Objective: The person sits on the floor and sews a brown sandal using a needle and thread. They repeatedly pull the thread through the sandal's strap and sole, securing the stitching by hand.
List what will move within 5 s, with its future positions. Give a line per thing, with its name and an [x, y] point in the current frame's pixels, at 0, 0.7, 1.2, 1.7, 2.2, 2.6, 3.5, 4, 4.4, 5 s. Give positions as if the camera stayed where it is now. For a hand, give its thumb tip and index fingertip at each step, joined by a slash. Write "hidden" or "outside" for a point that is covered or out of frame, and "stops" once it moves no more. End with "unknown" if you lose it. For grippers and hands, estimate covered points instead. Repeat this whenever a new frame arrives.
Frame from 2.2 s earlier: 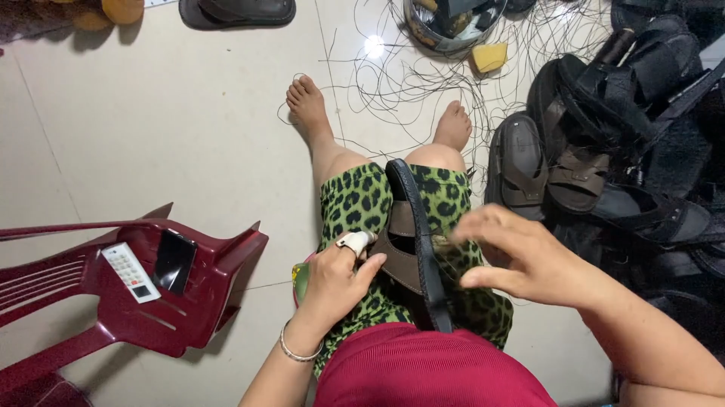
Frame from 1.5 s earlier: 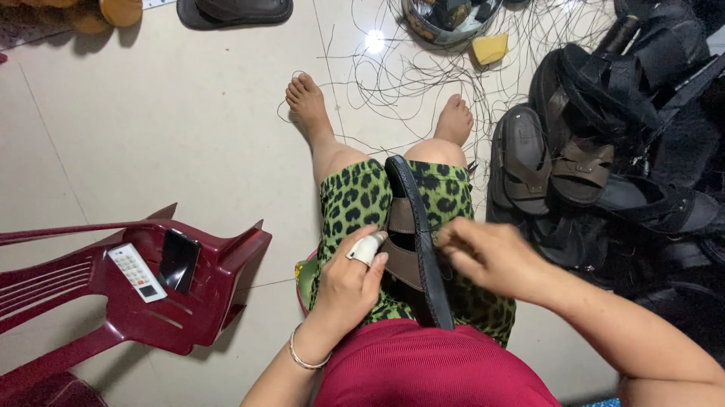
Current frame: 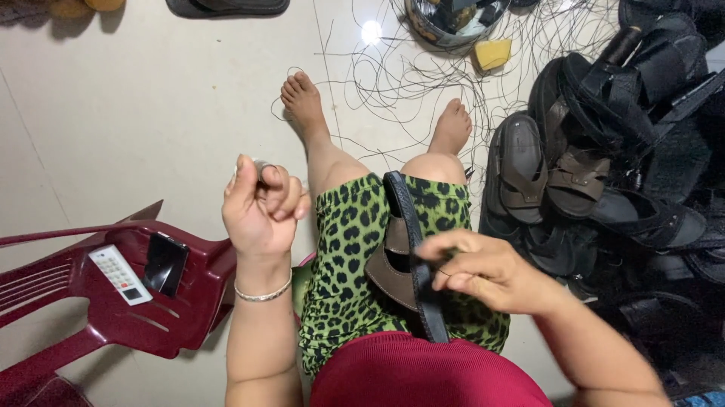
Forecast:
wooden-handled stitching awl: hidden [441, 253] [437, 252] hidden hidden hidden [499, 252] [473, 263] [455, 271] [687, 181]
thin black sewing thread: [331, 220] hidden hidden hidden hidden hidden [498, 289] hidden hidden hidden
left hand: [239, 159]/[274, 178] [415, 303]/[397, 213] [419, 290]/[412, 219] [427, 279]/[407, 223] [413, 311]/[412, 307] [407, 289]/[411, 276] [393, 256]/[392, 265] [374, 268]/[357, 234] [382, 267]/[382, 249] [365, 304]/[386, 310]
right hand: [449, 278]/[433, 289] [461, 271]/[432, 240] [465, 253]/[434, 243] [435, 246]/[425, 232] [437, 259]/[449, 239] [438, 252]/[430, 239] [518, 263]/[498, 224] [460, 298]/[455, 259] [480, 267]/[448, 247] [664, 159]/[669, 141]

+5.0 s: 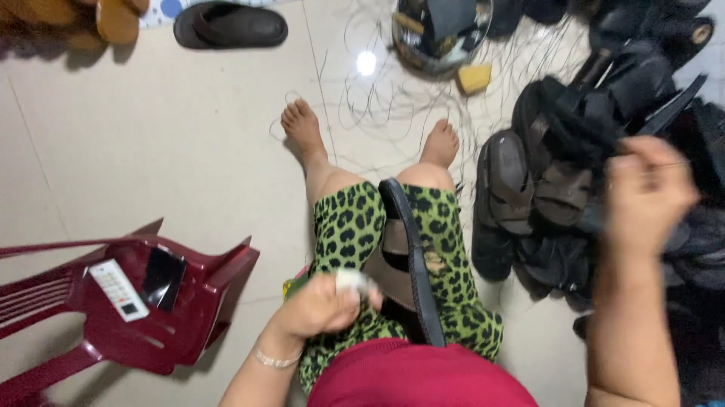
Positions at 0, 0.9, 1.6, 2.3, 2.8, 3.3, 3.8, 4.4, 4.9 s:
wooden-handled stitching awl: [648, 179] [546, 173] [428, 245] hidden hidden hidden [493, 273] [446, 253] hidden
thin black sewing thread: hidden [279, 219] hidden hidden hidden hidden hidden hidden [493, 216]
left hand: [359, 297]/[378, 304] [229, 176]/[210, 180] [408, 281]/[409, 210] [399, 267]/[390, 233] [387, 265]/[390, 259] [395, 249]/[394, 258] [358, 260]/[345, 234] [378, 262]/[370, 251] [240, 237]/[247, 232]
right hand: [626, 160]/[628, 143] [541, 186]/[552, 158] [447, 243]/[425, 236] [431, 245]/[425, 236] [425, 242]/[420, 238] [466, 251]/[448, 240] [455, 291]/[454, 285] [466, 257]/[449, 244] [621, 147]/[624, 133]

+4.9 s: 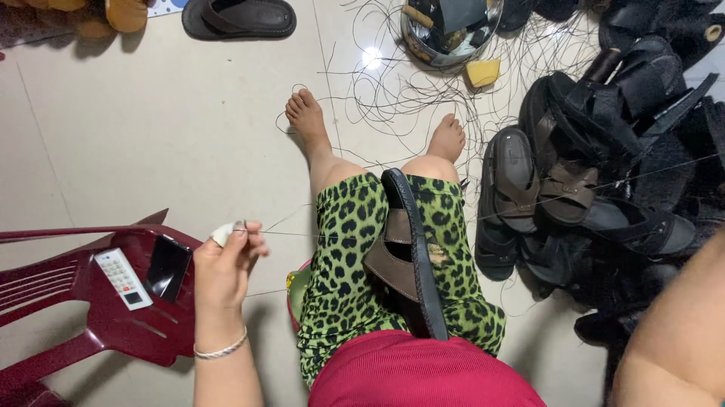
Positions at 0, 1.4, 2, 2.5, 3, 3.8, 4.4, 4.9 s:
wooden-handled stitching awl: hidden [430, 240] hidden hidden hidden hidden [490, 267] [490, 255]
thin black sewing thread: [498, 213] hidden hidden hidden hidden hidden [519, 316] [524, 261]
left hand: [244, 230]/[251, 225] [411, 283]/[395, 203] [418, 274]/[414, 208] [420, 268]/[404, 214] [406, 269]/[408, 259] [408, 239]/[407, 246] [357, 256]/[344, 227] [382, 268]/[377, 244]
right hand: [631, 144]/[635, 130] [446, 246]/[421, 226] [467, 238]/[428, 229] [433, 235]/[425, 225] [432, 235]/[423, 227] [447, 238]/[424, 228] [467, 273]/[469, 290] [466, 272]/[460, 260]

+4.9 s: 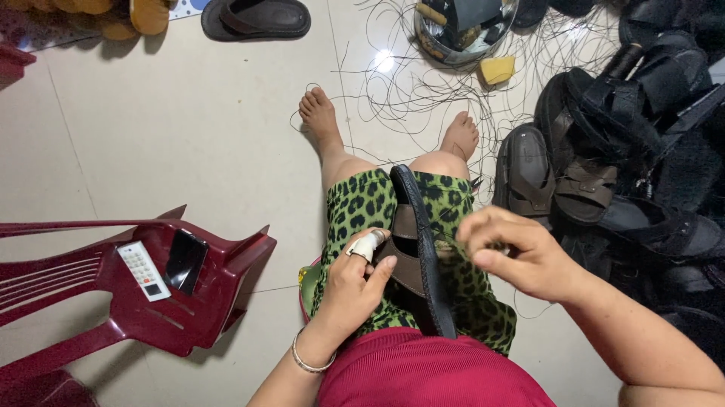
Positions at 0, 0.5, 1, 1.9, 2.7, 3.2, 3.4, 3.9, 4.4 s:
brown sandal with black sole: [417, 251] [415, 251] [413, 248] [413, 248] [420, 249] [429, 251] stops
wooden-handled stitching awl: [498, 246] hidden hidden hidden hidden hidden hidden [498, 228] [498, 228]
thin black sewing thread: [533, 253] [538, 210] [542, 174] [335, 119] hidden hidden hidden hidden hidden
left hand: [390, 259]/[386, 236] [388, 254]/[383, 235] [370, 284]/[347, 307] [278, 97]/[299, 96] [421, 263]/[416, 188] [437, 251]/[426, 191] [436, 245]/[416, 184] [423, 203]/[414, 219] [435, 218]/[430, 221]
right hand: [473, 262]/[468, 251] [455, 257]/[453, 263] [662, 115]/[668, 104] [462, 175]/[467, 218] [454, 229]/[430, 222] [452, 225]/[432, 217] [431, 220]/[420, 211] [446, 259]/[441, 248] [447, 263]/[442, 260]

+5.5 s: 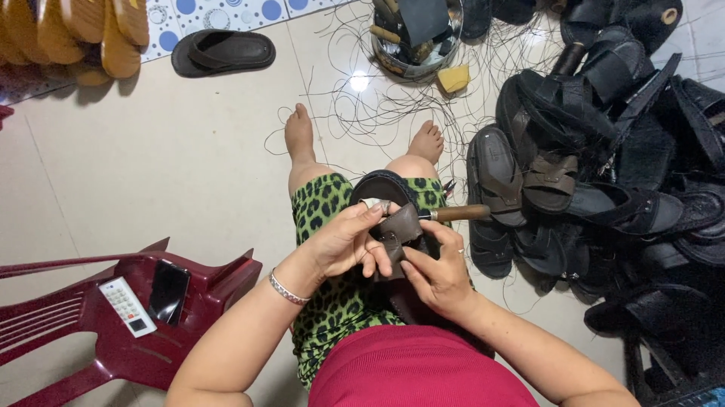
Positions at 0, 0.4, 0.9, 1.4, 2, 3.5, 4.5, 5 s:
wooden-handled stitching awl: [455, 213] [455, 213] [455, 213] [455, 213] [455, 213] [455, 213] [428, 240] [430, 240]
thin black sewing thread: hidden hidden hidden [365, 223] hidden [346, 218] hidden hidden
left hand: [384, 207]/[399, 213] [385, 208]/[397, 209] [372, 217]/[378, 212] [340, 183]/[344, 180] [386, 219]/[390, 202] [316, 190]/[309, 189] [353, 234]/[370, 228] [384, 221]/[389, 215]
right hand: [405, 262]/[403, 251] [401, 264]/[396, 237] [416, 263]/[412, 247] [401, 252]/[415, 244] [407, 246]/[425, 242] [409, 269]/[426, 243] [417, 247]/[425, 226] [419, 246]/[421, 226]

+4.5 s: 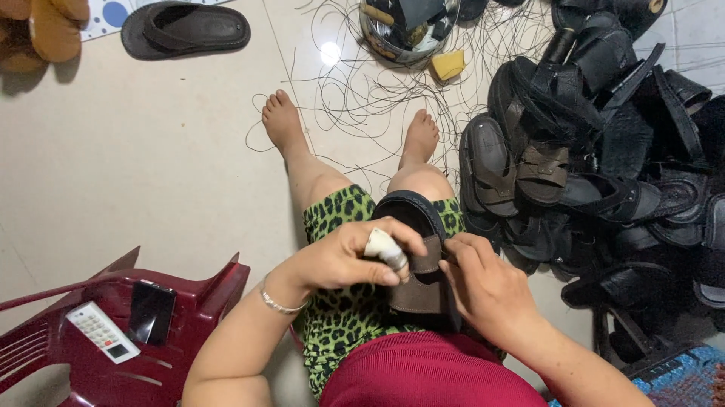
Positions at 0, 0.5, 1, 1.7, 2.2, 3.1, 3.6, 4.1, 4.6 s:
brown sandal with black sole: [417, 262] [414, 266] [418, 266] [415, 269] [420, 272] [417, 283] [420, 278] [416, 266] [419, 273]
wooden-handled stitching awl: [453, 260] [458, 262] [473, 261] [492, 260] [500, 290] hidden hidden [561, 213] [464, 273]
thin black sewing thread: hidden hidden hidden hidden hidden [336, 250] [346, 205] [280, 221] hidden
left hand: [396, 277]/[410, 266] [409, 244]/[415, 237] [409, 240]/[403, 242] [403, 240]/[394, 240] [408, 236]/[417, 216] [288, 239]/[297, 239] [240, 110]/[285, 131] [217, 182]/[195, 184] [426, 243]/[424, 213]
right hand: [443, 269]/[451, 246] [447, 270]/[448, 248] [461, 281]/[453, 256] [482, 272]/[474, 259] [470, 295]/[468, 283] [713, 195]/[693, 176] [490, 285]/[468, 309] [536, 227]/[547, 184] [478, 280]/[452, 263]

